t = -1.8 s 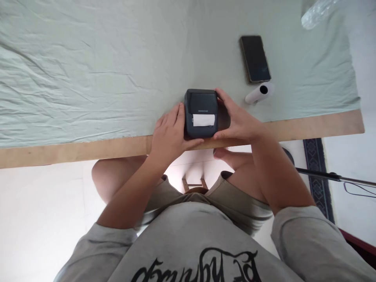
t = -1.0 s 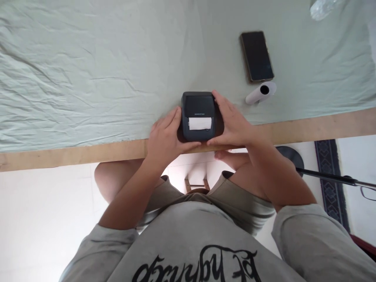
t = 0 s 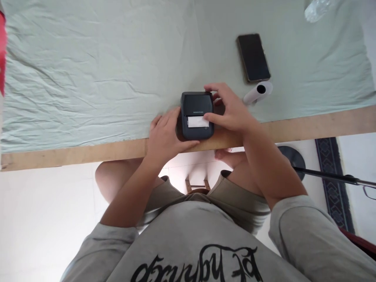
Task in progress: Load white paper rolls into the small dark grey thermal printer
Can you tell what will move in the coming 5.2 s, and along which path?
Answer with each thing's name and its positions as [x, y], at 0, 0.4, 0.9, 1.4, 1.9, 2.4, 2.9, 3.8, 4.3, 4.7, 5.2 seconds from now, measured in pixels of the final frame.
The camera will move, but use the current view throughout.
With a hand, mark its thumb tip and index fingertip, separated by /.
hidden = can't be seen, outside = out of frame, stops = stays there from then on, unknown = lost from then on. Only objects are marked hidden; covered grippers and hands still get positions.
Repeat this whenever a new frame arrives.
white paper roll with narrow core: [197, 121] [197, 121] [197, 121] [195, 110] [249, 85] [230, 94] [225, 95] stops
white paper roll with wide black core: [257, 93] [257, 93] [257, 93] [257, 93] [257, 93] [257, 93] [257, 93] [258, 93] [258, 96] [262, 91] [237, 82]
right hand: [202, 118]/[199, 89] [202, 99]/[203, 90] [194, 100]/[198, 99] [199, 112]/[190, 103] [244, 86]/[243, 91] [221, 100]/[228, 89] [262, 89]/[278, 60] [248, 96]/[256, 83] [248, 97]/[254, 86] [250, 94]/[263, 78] [232, 97]/[242, 63]

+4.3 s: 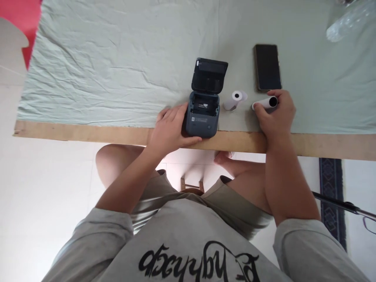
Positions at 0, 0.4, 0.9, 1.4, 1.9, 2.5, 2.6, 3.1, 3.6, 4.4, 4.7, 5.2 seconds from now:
white paper roll with wide black core: [266, 103] [271, 99] [230, 76] [201, 95] [196, 97] [198, 103] [198, 103] [202, 108] [202, 112] [202, 120] stops
left hand: [199, 137]/[188, 104] [199, 137]/[189, 104] [201, 139]/[189, 105] [202, 140]/[190, 104] [203, 141]/[190, 105] [203, 140]/[197, 106] [202, 140]/[198, 108] [202, 140]/[200, 114] [199, 139]/[199, 121] [198, 140]/[199, 122] [200, 140]/[197, 108] [200, 140]/[196, 111]
right hand: [257, 104]/[264, 94] [259, 101]/[275, 86] [239, 98]/[253, 64] [208, 106]/[201, 101] [209, 105]/[203, 107] [208, 110]/[206, 115] [208, 111]/[206, 116] [216, 95]/[214, 93] [216, 88]/[219, 68] [222, 88]/[225, 100] [212, 108]/[220, 130] [209, 111]/[221, 131]

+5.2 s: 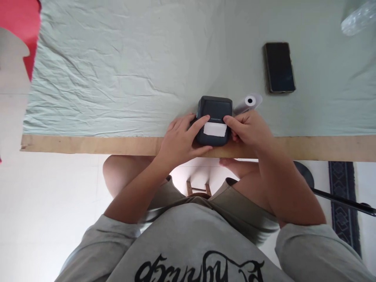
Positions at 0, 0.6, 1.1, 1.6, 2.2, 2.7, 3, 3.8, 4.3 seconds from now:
white paper roll with wide black core: [215, 129] [215, 129] [215, 129] [215, 129] [215, 129] [215, 129] [215, 129] [215, 129] [215, 116]
left hand: [211, 148]/[206, 117] [210, 147]/[206, 117] [211, 147]/[202, 110] [211, 146]/[197, 111] stops
right hand: [220, 118]/[234, 138] [219, 118]/[235, 138] [219, 116]/[232, 137] [222, 111]/[233, 136] [219, 125]/[232, 138] [219, 126]/[231, 137] [220, 123]/[233, 137] [224, 100]/[222, 97] [217, 116]/[211, 106]

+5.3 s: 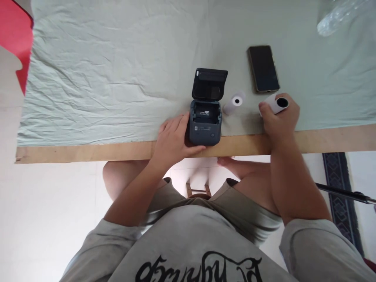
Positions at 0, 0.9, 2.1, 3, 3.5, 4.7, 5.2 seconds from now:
white paper roll with narrow core: [233, 104] [233, 103] [230, 104] [227, 104] [232, 97] [203, 110] [202, 119]
left hand: [203, 146]/[190, 114] [203, 146]/[190, 114] [203, 146]/[189, 114] [203, 146]/[189, 114] [203, 146]/[190, 114] [205, 147]/[189, 115] [204, 148]/[201, 122]

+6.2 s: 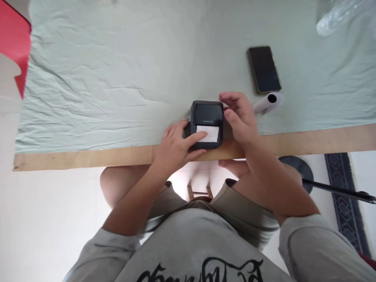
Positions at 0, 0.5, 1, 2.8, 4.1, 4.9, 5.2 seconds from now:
white paper roll with narrow core: [207, 133] [207, 132] [207, 132] [207, 132] [206, 122] [256, 102] [249, 112]
left hand: [204, 149]/[203, 133] [203, 149]/[197, 121] [205, 149]/[189, 115] [206, 151]/[195, 117] [206, 151]/[190, 116] stops
right hand: [224, 111]/[221, 99] [212, 121]/[208, 105] [214, 118]/[209, 105] [220, 111]/[217, 102] [205, 121]/[204, 113] [254, 99]/[249, 92] [233, 110]/[242, 113]

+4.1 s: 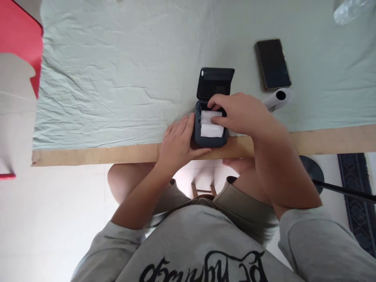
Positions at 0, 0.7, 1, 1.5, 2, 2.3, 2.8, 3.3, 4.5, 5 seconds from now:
white paper roll with narrow core: [211, 120] [264, 99] [256, 110] [240, 106] stops
white paper roll with wide black core: [277, 99] [277, 99] [277, 99] [277, 99] [277, 99] [275, 100] [281, 95] [240, 96] [210, 120] [214, 123]
left hand: [210, 150]/[195, 114] [211, 149]/[195, 114] [210, 148]/[195, 114] [210, 148]/[195, 114] [211, 149]/[195, 114] [210, 148]/[195, 114] [210, 148]/[196, 114] [212, 149]/[196, 113] [211, 150]/[207, 121] [209, 149]/[206, 127]
right hand: [209, 119]/[209, 111] [261, 97]/[257, 89] [238, 108]/[248, 111] [232, 113]/[237, 98] [283, 97]/[297, 73] [262, 103]/[280, 81] [267, 95]/[287, 91] [231, 106]/[240, 76] [211, 128]/[212, 130] [230, 94]/[234, 65]

